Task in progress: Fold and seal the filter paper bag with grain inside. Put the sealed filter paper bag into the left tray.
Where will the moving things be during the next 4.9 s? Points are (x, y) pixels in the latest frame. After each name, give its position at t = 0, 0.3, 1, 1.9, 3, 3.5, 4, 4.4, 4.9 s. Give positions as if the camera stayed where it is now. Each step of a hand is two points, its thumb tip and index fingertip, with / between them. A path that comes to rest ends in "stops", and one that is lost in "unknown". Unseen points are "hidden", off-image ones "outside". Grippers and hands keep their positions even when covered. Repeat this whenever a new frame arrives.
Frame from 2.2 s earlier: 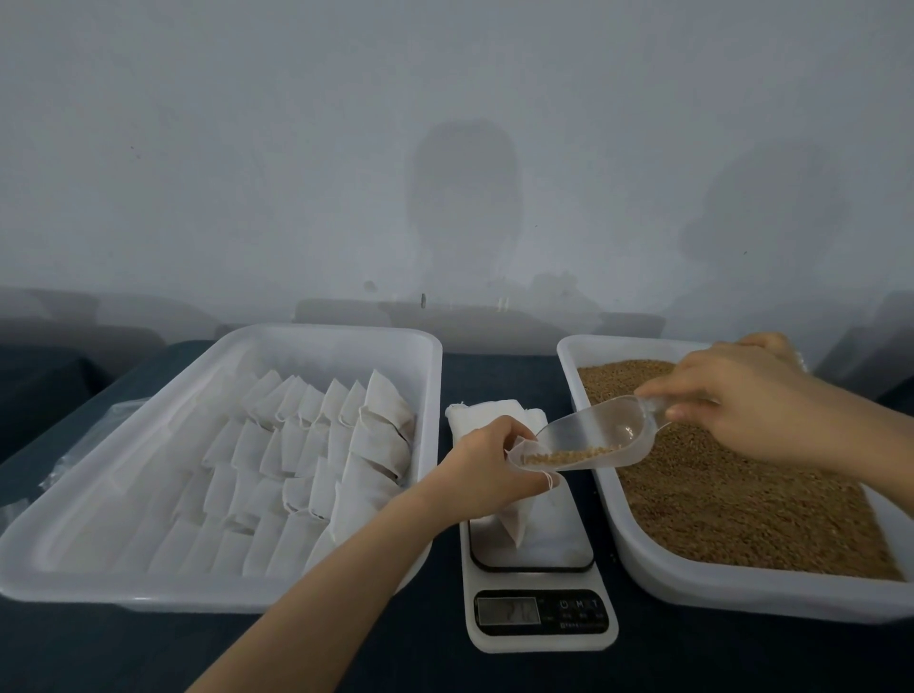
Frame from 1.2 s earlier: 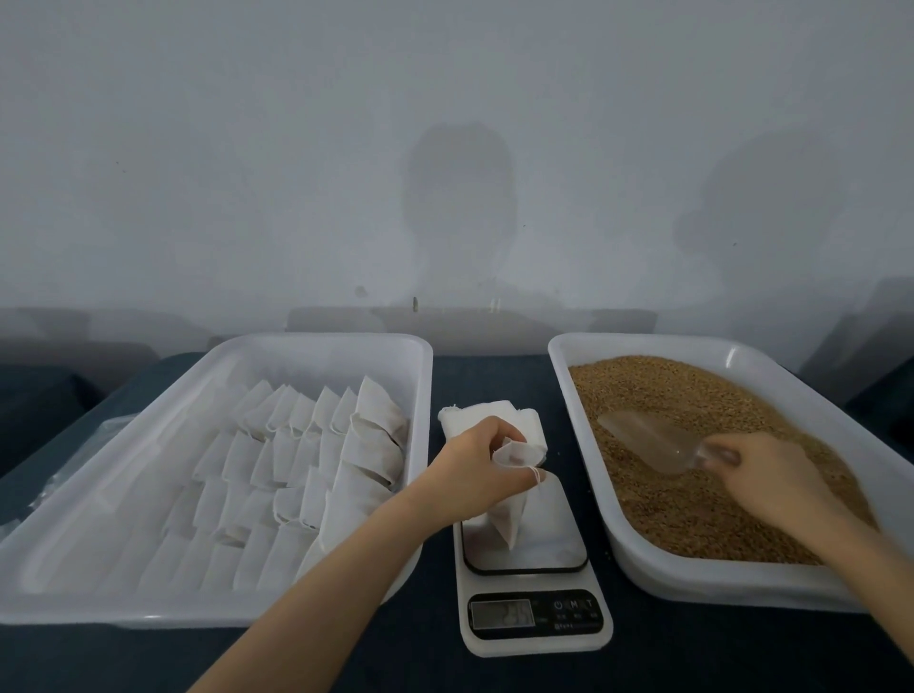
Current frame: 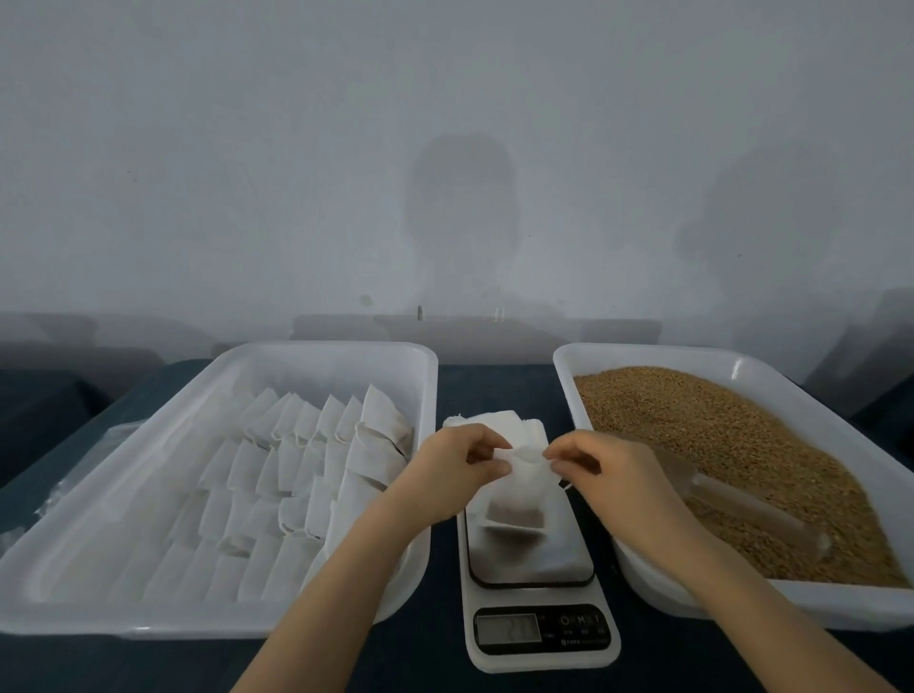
white filter paper bag: (518, 490) (527, 483) (530, 494) (529, 494) (534, 479) (543, 494) (341, 349) (280, 370) hidden
left hand: (507, 462)/(511, 448) (502, 453)/(496, 456) (505, 472)/(499, 470) (508, 473)/(499, 463) (515, 445)/(512, 445) (528, 473)/(537, 479) (329, 343)/(338, 352) (268, 375)/(262, 380) (291, 339)/(285, 330)
right hand: (551, 463)/(539, 452) (567, 452)/(560, 427) (569, 465)/(555, 443) (569, 465)/(555, 443) (566, 449)/(559, 452) (552, 471)/(551, 468) (576, 458)/(568, 445) unknown

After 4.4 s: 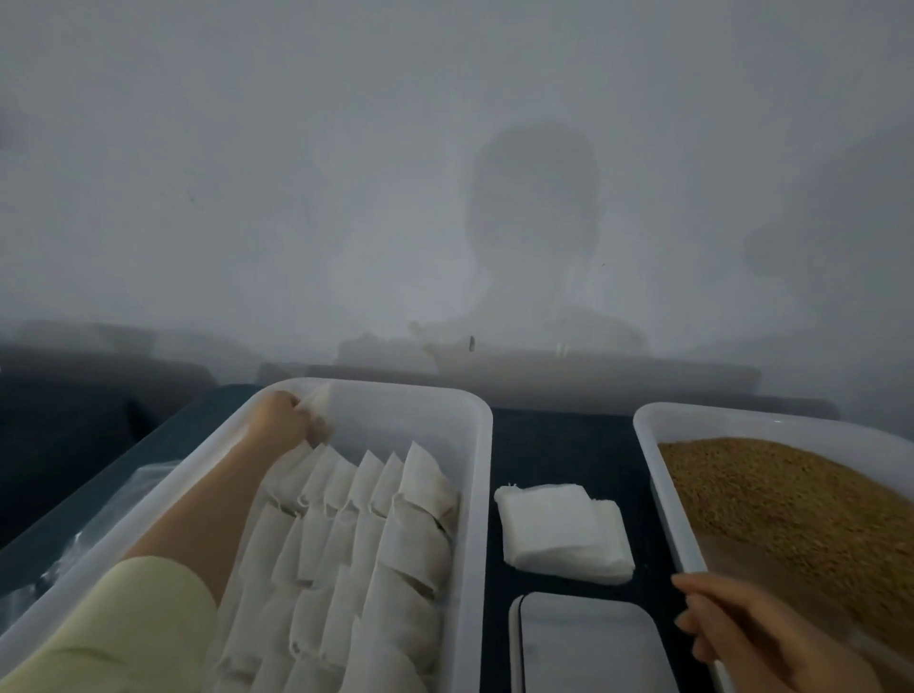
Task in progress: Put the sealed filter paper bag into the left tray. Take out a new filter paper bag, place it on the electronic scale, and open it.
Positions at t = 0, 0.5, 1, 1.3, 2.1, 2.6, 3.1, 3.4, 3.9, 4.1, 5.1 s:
white filter paper bag: hidden hidden hidden (569, 519) (591, 621) (614, 639) (611, 634) (611, 634) (609, 609) (617, 605) (637, 668)
left hand: (303, 418)/(296, 423) (327, 386)/(322, 373) (567, 549)/(546, 521) (527, 552)/(533, 527) (567, 573)/(577, 590) (644, 610)/(589, 551) (603, 623)/(605, 574) (601, 625)/(605, 571) (602, 621)/(607, 538) (551, 545)/(531, 490) outside/(666, 581)

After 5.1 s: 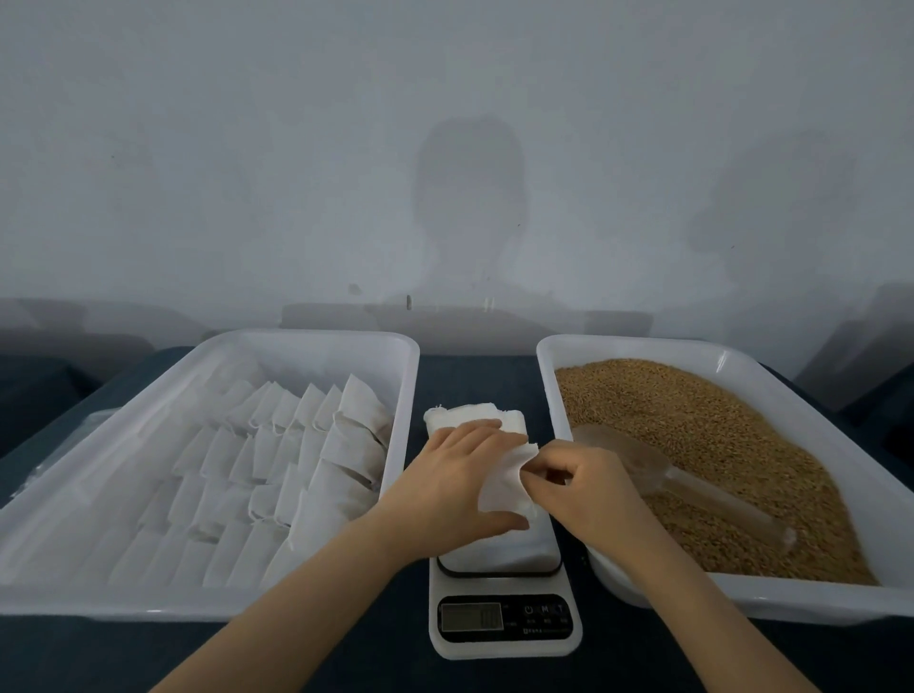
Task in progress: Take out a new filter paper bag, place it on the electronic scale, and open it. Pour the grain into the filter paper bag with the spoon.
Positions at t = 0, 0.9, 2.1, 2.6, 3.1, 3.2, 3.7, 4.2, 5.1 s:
clear plastic scoop: (657, 474) (661, 473) (689, 490) (702, 486) (683, 461) (660, 454) (604, 469) (590, 455) (556, 405)
left hand: (529, 518)/(530, 429) (523, 518)/(505, 442) (516, 520)/(505, 446) (520, 520)/(503, 450) (521, 523)/(503, 447) (522, 523)/(504, 446) (520, 522)/(505, 443) (528, 509)/(514, 445) (539, 497)/(517, 437)
right hand: (520, 476)/(524, 490) (660, 496)/(673, 471) (719, 476)/(692, 459) (739, 493)/(710, 467) (725, 474)/(697, 442) (703, 464)/(670, 433) (646, 463)/(611, 439) (620, 428)/(585, 420) (590, 370)/(550, 388)

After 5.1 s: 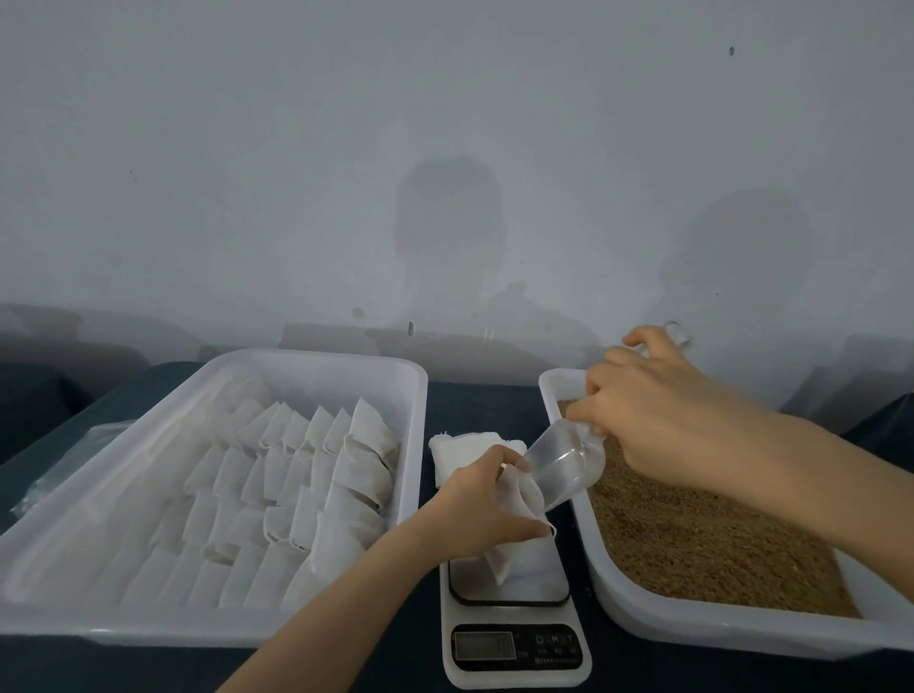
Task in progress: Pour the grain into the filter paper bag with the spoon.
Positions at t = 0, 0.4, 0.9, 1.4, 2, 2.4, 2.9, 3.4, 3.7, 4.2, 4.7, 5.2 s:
clear plastic scoop: (583, 440) (562, 445) (570, 454) (667, 437) (677, 515) (679, 523) (704, 522) (701, 502) (650, 477) (614, 467) (612, 465) (597, 462)
left hand: (554, 527)/(531, 468) (516, 518)/(513, 468) (479, 469)/(498, 471) (476, 468)/(502, 464) (487, 466)/(500, 471) (477, 459)/(498, 465) (495, 471)/(507, 474) (488, 462)/(499, 467) (483, 465)/(498, 462) (489, 463)/(502, 462) (494, 463)/(503, 463) (497, 465)/(507, 468)
right hand: (609, 408)/(570, 423) (614, 412)/(574, 425) (658, 439)/(592, 420) (742, 452)/(683, 415) (709, 505)/(673, 478) (710, 521)/(683, 499) (742, 531)/(714, 506) (742, 517)/(715, 486) (693, 483)/(660, 454) (654, 460)/(621, 437) (641, 442)/(609, 431) (618, 426)/(587, 417)

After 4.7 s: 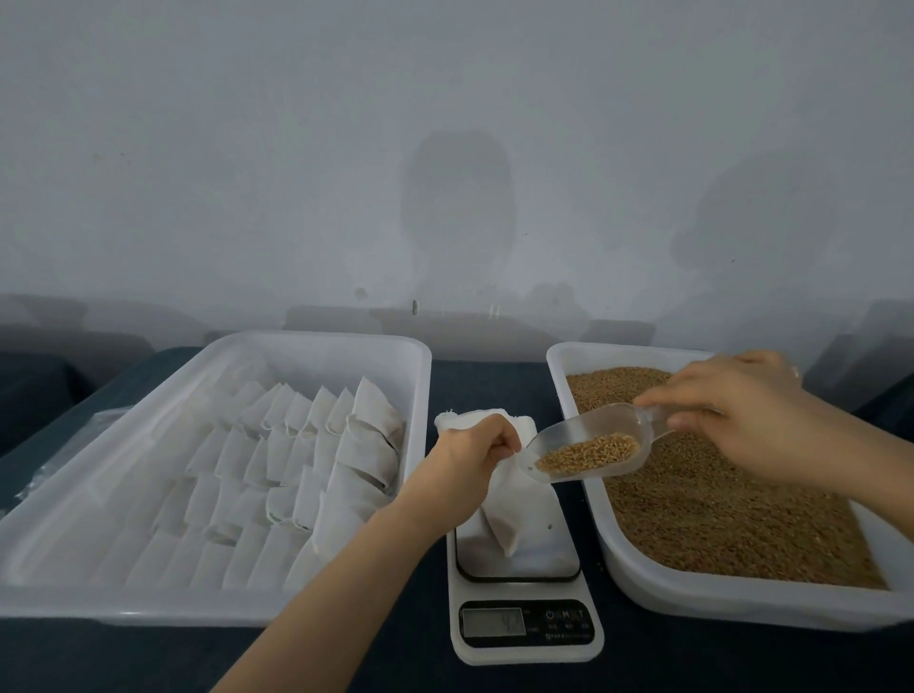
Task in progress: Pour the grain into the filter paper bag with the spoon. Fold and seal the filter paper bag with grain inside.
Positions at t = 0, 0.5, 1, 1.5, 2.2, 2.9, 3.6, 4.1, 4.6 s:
clear plastic scoop: (623, 436) (607, 433) (605, 422) (583, 407) (664, 447) (667, 482) stops
white filter paper bag: (513, 504) (508, 505) (508, 504) (511, 503) (510, 499) (510, 500) (542, 469) (522, 488) (522, 489)
left hand: (500, 438)/(509, 438) (503, 439)/(513, 443) (498, 438)/(510, 442) (497, 438)/(509, 442) (495, 437)/(504, 442) (500, 443)/(513, 444) (522, 453)/(526, 429) (506, 460)/(508, 442) (504, 460)/(507, 439)
right hand: (654, 411)/(620, 401) (629, 395)/(596, 387) (624, 382)/(592, 385) (652, 380)/(588, 378) (683, 459)/(681, 424) (519, 470)/(518, 459) (582, 489)/(571, 476) (554, 459)/(536, 440) (553, 465)/(545, 450)

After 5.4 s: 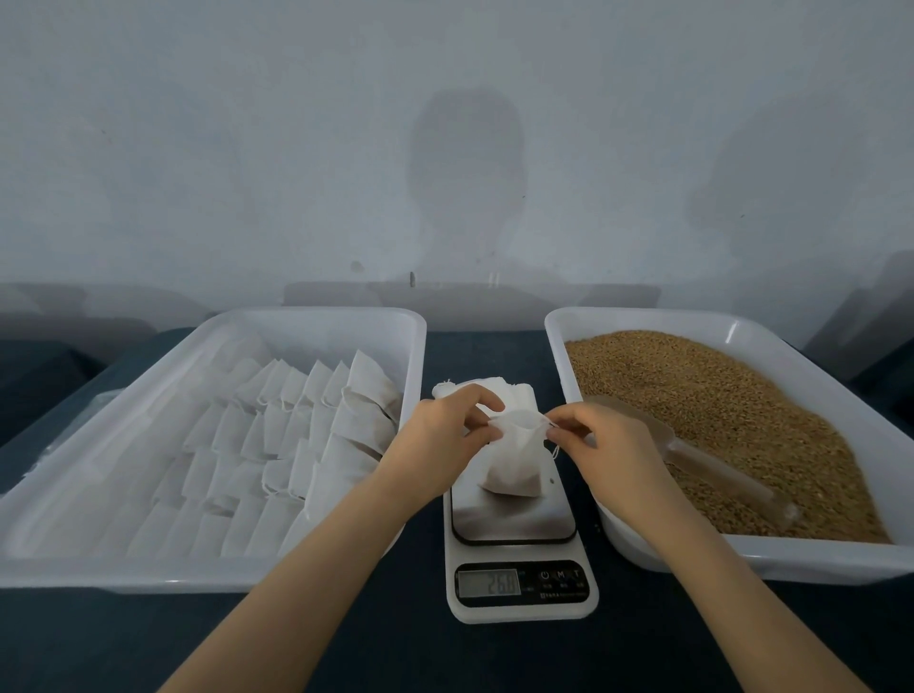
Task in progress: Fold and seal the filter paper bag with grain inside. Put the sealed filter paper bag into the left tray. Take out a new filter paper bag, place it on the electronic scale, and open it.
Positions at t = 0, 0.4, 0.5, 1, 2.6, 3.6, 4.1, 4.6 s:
white filter paper bag: (514, 454) (517, 453) (512, 448) (512, 463) (267, 341) stops
white filter paper bag: hidden hidden hidden hidden hidden (493, 394) (485, 354) (518, 435)
left hand: (497, 425)/(500, 405) (489, 416)/(498, 394) (483, 418)/(499, 397) (509, 439)/(493, 440) (252, 341)/(246, 345) (465, 431)/(467, 412) (456, 374)/(460, 366) (513, 437)/(526, 439)
right hand: (549, 428)/(540, 419) (551, 424)/(547, 423) (550, 423)/(548, 425) (524, 447)/(525, 440) (534, 417)/(520, 431) (568, 418)/(551, 415) (566, 422)/(551, 418) (563, 395)/(556, 358)

